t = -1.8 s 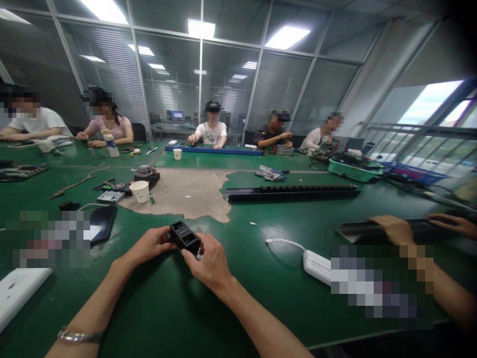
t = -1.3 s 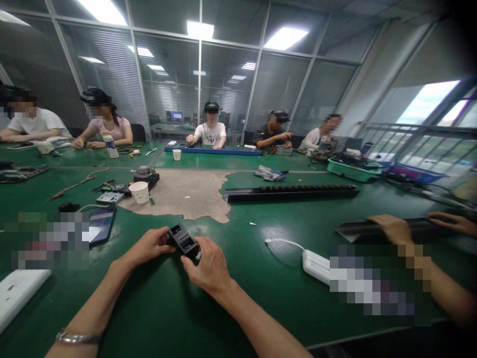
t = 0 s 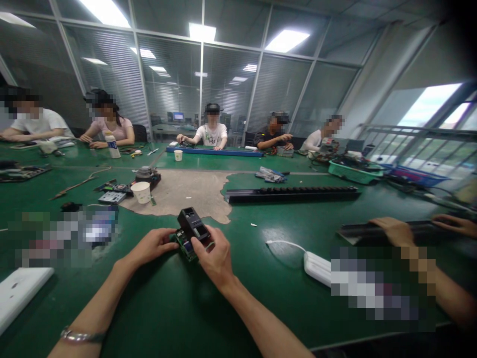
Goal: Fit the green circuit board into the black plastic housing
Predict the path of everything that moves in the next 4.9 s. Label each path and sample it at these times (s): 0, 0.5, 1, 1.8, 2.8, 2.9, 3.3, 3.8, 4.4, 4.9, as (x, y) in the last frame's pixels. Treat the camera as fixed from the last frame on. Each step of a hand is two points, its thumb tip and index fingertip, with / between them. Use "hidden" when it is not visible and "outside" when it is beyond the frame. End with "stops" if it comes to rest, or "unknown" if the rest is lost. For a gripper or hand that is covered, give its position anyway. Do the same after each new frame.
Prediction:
black plastic housing: (195, 228) (206, 230) (204, 226) (189, 236) (187, 242) (187, 241) (198, 226) (206, 232) (193, 234) (189, 237)
left hand: (178, 244)/(180, 234) (178, 245)/(178, 241) (178, 244)/(179, 240) (177, 245)/(180, 236) (178, 247)/(176, 242) (178, 247)/(175, 243) (178, 245)/(179, 234) (178, 243)/(180, 237) stops
right hand: (197, 239)/(201, 229) (208, 238)/(213, 231) (205, 237)/(209, 232) (192, 252)/(195, 237) (188, 257)/(195, 246) (189, 256)/(195, 248) (201, 238)/(203, 234) (206, 243)/(215, 230) (196, 247)/(200, 240) (192, 251)/(196, 238)

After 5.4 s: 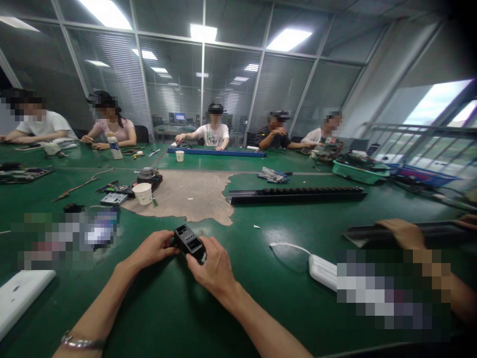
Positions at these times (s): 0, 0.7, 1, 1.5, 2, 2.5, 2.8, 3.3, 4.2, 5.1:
black plastic housing: (189, 242) (190, 242) (202, 227) (206, 234) (205, 230) (192, 239) (190, 238) (190, 245) (194, 232) (210, 235)
left hand: (179, 249)/(177, 245) (180, 250)/(178, 244) (180, 249)/(182, 237) (181, 246)/(182, 236) (180, 247)/(182, 238) (180, 246)/(181, 243) (179, 249)/(178, 246) (180, 252)/(178, 244) (180, 248)/(181, 241) (182, 243)/(182, 234)
right hand: (193, 255)/(197, 240) (193, 255)/(196, 243) (204, 240)/(207, 230) (207, 246)/(217, 230) (209, 239)/(212, 233) (196, 255)/(200, 243) (194, 256)/(199, 240) (189, 262)/(197, 248) (197, 247)/(201, 243) (211, 242)/(215, 237)

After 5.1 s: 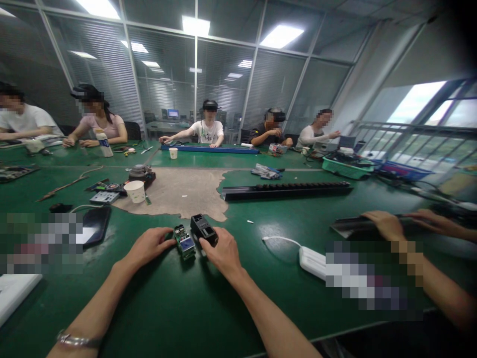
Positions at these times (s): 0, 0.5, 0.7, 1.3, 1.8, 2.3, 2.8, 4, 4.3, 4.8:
black plastic housing: (203, 231) (190, 233) (186, 232) (184, 233) (184, 239) (181, 237) (201, 232) (180, 237) stops
right hand: (205, 238)/(209, 233) (189, 243)/(196, 237) (186, 240)/(193, 233) (186, 242)/(194, 234) (181, 255)/(191, 242) (179, 251)/(187, 241) (201, 241)/(206, 232) (177, 251)/(189, 241) (181, 252)/(191, 243) (181, 253)/(190, 245)

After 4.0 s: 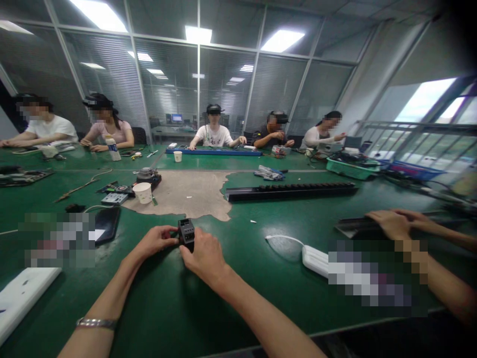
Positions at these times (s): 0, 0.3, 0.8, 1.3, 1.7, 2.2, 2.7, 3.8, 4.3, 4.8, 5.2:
black plastic housing: (186, 234) (186, 237) (188, 236) (191, 232) (209, 226) (210, 230) (199, 224) (192, 236) (207, 225) (209, 230) (206, 226)
right hand: (184, 246)/(195, 238) (187, 248)/(196, 239) (188, 248)/(196, 241) (191, 242)/(196, 236) (211, 233)/(213, 230) (212, 241)/(218, 233) (201, 233)/(204, 234) (192, 247)/(199, 241) (211, 233)/(212, 228) (209, 240)/(218, 225) (210, 235)/(213, 230)

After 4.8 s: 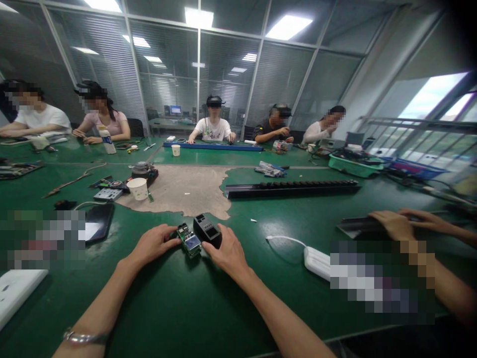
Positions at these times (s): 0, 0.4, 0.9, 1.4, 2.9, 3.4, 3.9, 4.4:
black plastic housing: (207, 231) (204, 227) (190, 231) (189, 237) (209, 229) (209, 229) (194, 230) (191, 235)
right hand: (207, 242)/(217, 226) (208, 238)/(211, 232) (191, 243)/(198, 233) (188, 251)/(196, 241) (211, 240)/(217, 231) (211, 240)/(216, 233) (194, 243)/(199, 237) (191, 247)/(196, 235)

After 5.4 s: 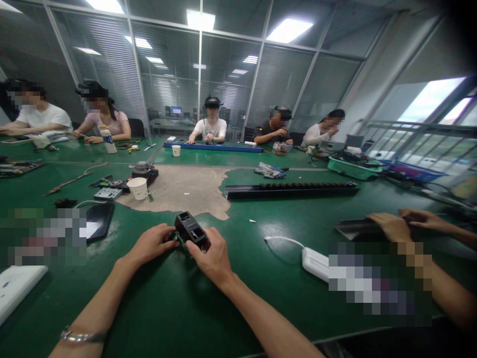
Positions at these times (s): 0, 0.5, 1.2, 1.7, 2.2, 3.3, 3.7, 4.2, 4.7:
black plastic housing: (191, 230) (207, 227) (208, 227) (191, 230) (188, 239) (209, 225) (210, 225) (195, 227) (190, 232)
right hand: (193, 242)/(197, 235) (209, 238)/(214, 229) (209, 235)/(214, 228) (191, 245)/(198, 236) (187, 257)/(197, 239) (212, 234)/(217, 229) (211, 238)/(220, 226) (198, 235)/(203, 232) (191, 243)/(198, 235)

